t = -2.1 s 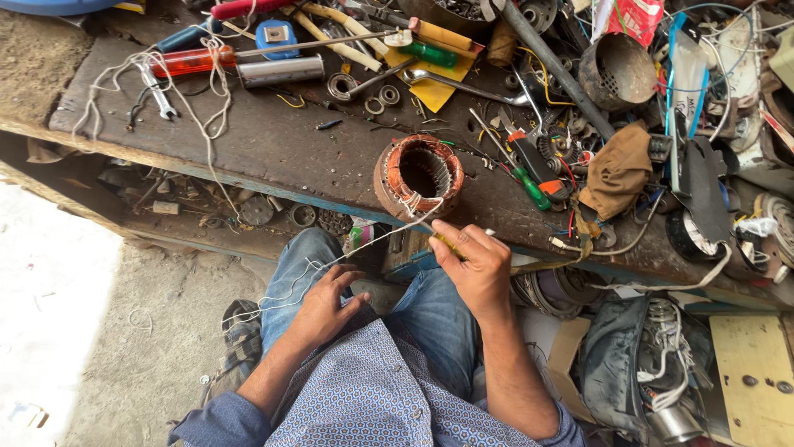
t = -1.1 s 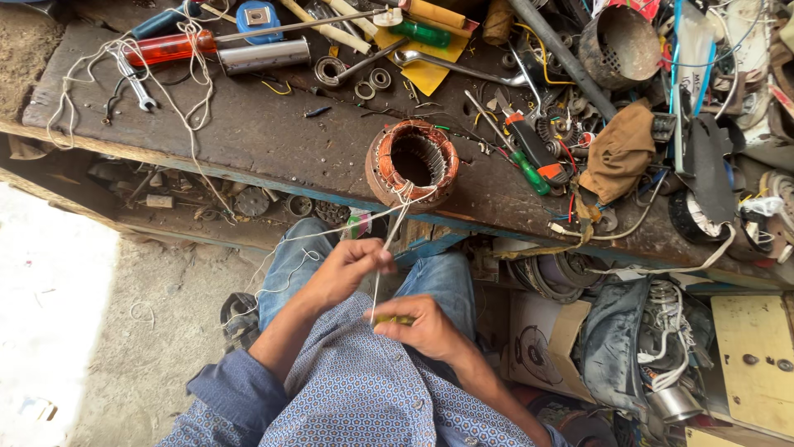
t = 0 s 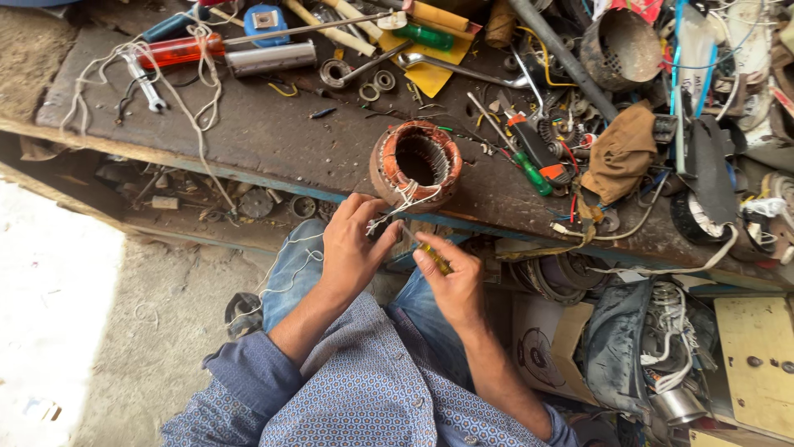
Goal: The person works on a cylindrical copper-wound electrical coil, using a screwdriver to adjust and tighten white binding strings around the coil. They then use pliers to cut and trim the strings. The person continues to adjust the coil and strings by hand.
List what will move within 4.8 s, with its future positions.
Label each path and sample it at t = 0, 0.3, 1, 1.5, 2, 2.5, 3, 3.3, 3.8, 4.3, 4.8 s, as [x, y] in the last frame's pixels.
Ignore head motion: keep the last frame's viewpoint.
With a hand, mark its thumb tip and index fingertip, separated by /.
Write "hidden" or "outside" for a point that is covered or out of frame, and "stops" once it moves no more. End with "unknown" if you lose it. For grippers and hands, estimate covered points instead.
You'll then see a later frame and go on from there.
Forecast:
small yellow-handled screwdriver: [431, 255] [430, 261] [438, 262] [442, 241] [419, 276] [386, 291] [398, 283] [431, 272] [396, 259] [418, 260] [436, 295]
white binding string: [385, 216] [389, 214] [400, 215] [409, 220] [410, 231] [406, 219] [371, 232] [358, 240] [356, 238] [354, 243] [348, 237]
left hand: [399, 224]/[386, 207] [388, 223]/[381, 217] [401, 220]/[394, 218] [402, 235]/[397, 230] [408, 232]/[391, 209] [404, 230]/[400, 227] [360, 255]/[362, 256] [332, 265]/[320, 277] [320, 262]/[298, 278] [367, 302]/[327, 245] [299, 264]/[273, 243]
right hand: [417, 254]/[420, 234] [417, 262]/[419, 243] [426, 263]/[428, 246] [431, 236]/[437, 217] [407, 270]/[411, 257] [366, 281]/[370, 276] [380, 274]/[382, 261] [424, 273]/[424, 256] [393, 257]/[397, 243] [417, 265]/[423, 246] [428, 286]/[433, 286]

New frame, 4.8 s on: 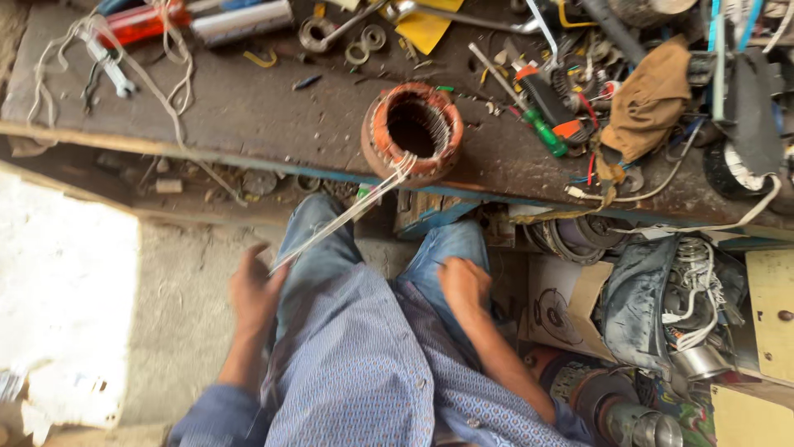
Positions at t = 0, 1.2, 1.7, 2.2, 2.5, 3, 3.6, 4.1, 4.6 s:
small yellow-handled screwdriver: [444, 268] [393, 229] [338, 259] [397, 235] [442, 232] [421, 206] [455, 257] [430, 208] [676, 205]
white binding string: [347, 216] [337, 224] [326, 228] [318, 253] [324, 278] [339, 259] [387, 231] [415, 250] [512, 184]
left hand: [298, 247]/[270, 227] [297, 250]/[278, 243] [260, 253]/[265, 281] [178, 353]/[183, 376] [190, 400]/[174, 420] [248, 286]/[223, 264] [383, 248]/[396, 240] [412, 311]/[419, 302] [381, 257]/[370, 228]
right hand: [435, 260]/[442, 259] [395, 234]/[394, 215] [346, 265]/[339, 251] [397, 239]/[396, 221] [439, 235]/[442, 218] [414, 207]/[415, 184] [440, 242]/[443, 231] [434, 220]/[436, 198] [689, 212]/[681, 210]

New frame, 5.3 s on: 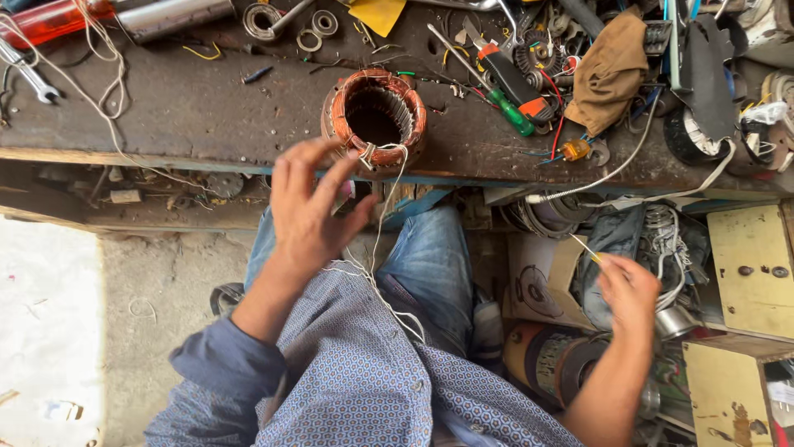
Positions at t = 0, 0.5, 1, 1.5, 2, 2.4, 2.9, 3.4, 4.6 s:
small yellow-handled screwdriver: [595, 258] [414, 189] [395, 180] [382, 181] [384, 183] [391, 184] [396, 183] [410, 184] [422, 199]
left hand: [372, 200]/[355, 153] [379, 179]/[353, 93] [377, 177]/[350, 93] [374, 180]/[351, 95] [363, 180]/[347, 94] [367, 178]/[347, 95] [370, 179]/[351, 96] [370, 182]/[351, 95] [373, 183]/[359, 97]
right hand: [602, 259]/[600, 255] [422, 198]/[420, 177] [411, 197]/[400, 177] [383, 187]/[384, 171] [394, 195]/[394, 180] [400, 196]/[399, 180] [402, 193]/[404, 178] [398, 188]/[398, 166] [405, 196]/[405, 178]

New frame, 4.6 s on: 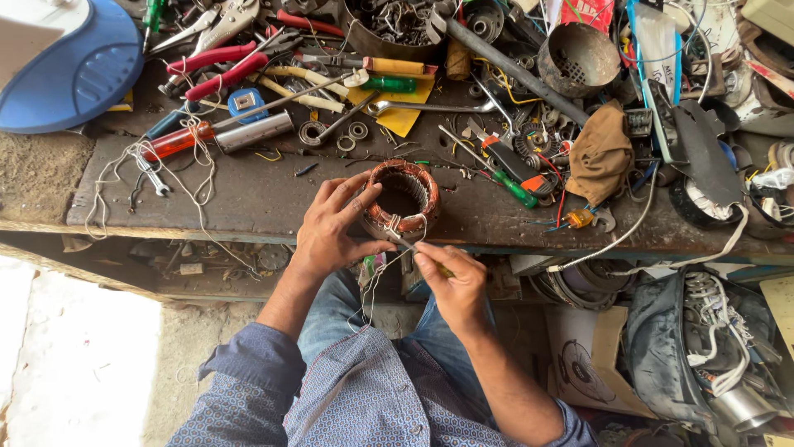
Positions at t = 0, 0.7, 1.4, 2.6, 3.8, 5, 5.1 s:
small yellow-handled screwdriver: [434, 262] [418, 246] [416, 246] [427, 241] hidden [426, 279] [409, 254]
white binding string: [380, 266] [380, 266] [380, 266] [390, 269] [539, 233] [339, 286] [333, 296]
left hand: [392, 249]/[380, 182] [394, 249]/[380, 184] [394, 248]/[381, 184] [394, 248]/[379, 183] [451, 334]/[454, 292] [248, 347]/[261, 356] [257, 353]/[272, 363]
right hand: [419, 259]/[419, 244] [420, 256]/[425, 238] [421, 256]/[423, 242] [427, 245]/[423, 232] outside [427, 282]/[427, 272] [416, 265]/[418, 256]

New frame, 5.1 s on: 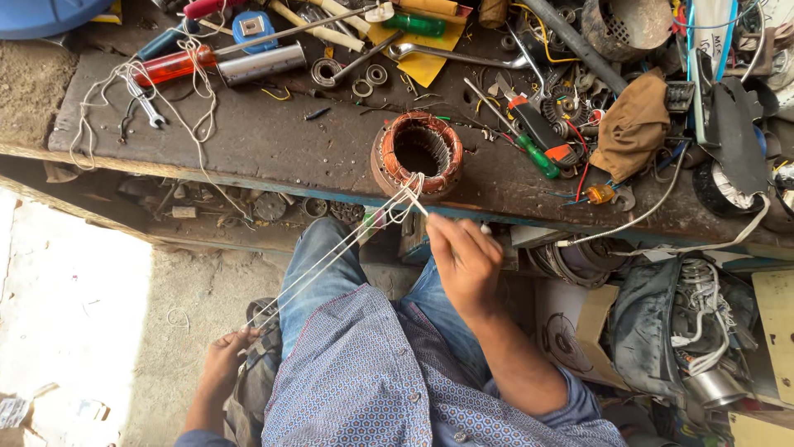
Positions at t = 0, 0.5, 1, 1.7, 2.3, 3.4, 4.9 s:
small yellow-handled screwdriver: [427, 215] [385, 230] [417, 283] [482, 304] [533, 320] [496, 298] [416, 219]
white binding string: [335, 252] [315, 245] [360, 212] [425, 214] [457, 168] [414, 134] [352, 239]
left hand: [255, 303]/[271, 314] [149, 295]/[230, 321] [288, 265]/[290, 277] [423, 194]/[439, 172] [489, 93]/[484, 86] [413, 193]/[402, 188] [291, 296]/[289, 313]
right hand: [433, 228]/[436, 218] [393, 235]/[393, 237] [406, 274]/[413, 276] [459, 295]/[456, 287] [532, 296]/[531, 288] [490, 292]/[488, 283] [424, 231]/[424, 217]

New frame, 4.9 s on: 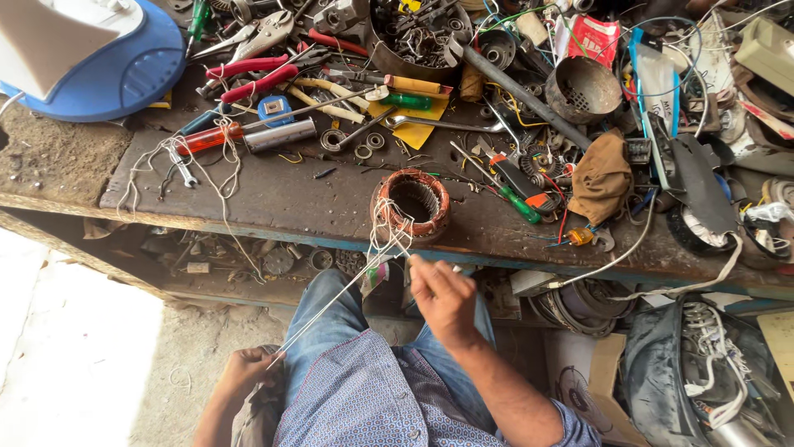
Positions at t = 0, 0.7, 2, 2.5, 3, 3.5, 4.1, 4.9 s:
small yellow-handled screwdriver: [409, 257] [380, 308] [454, 315] [442, 332] [421, 320] [441, 327] [446, 330] [454, 332]
white binding string: [354, 281] [365, 282] [383, 262] [391, 253] [324, 214] [352, 216] [340, 216] [334, 216]
left hand: [297, 336]/[295, 353] [319, 342]/[313, 367] [373, 230]/[354, 216] [331, 217]/[338, 228] [211, 210]/[210, 209] [410, 240]/[402, 233] [403, 230]/[394, 225] [400, 207]/[395, 208]
right hand: [416, 268]/[416, 255] [373, 303]/[378, 304] [440, 307]/[442, 286] [430, 329]/[429, 308] [409, 318]/[405, 296] [429, 319]/[426, 300] [434, 323]/[432, 305] [441, 323]/[438, 303]

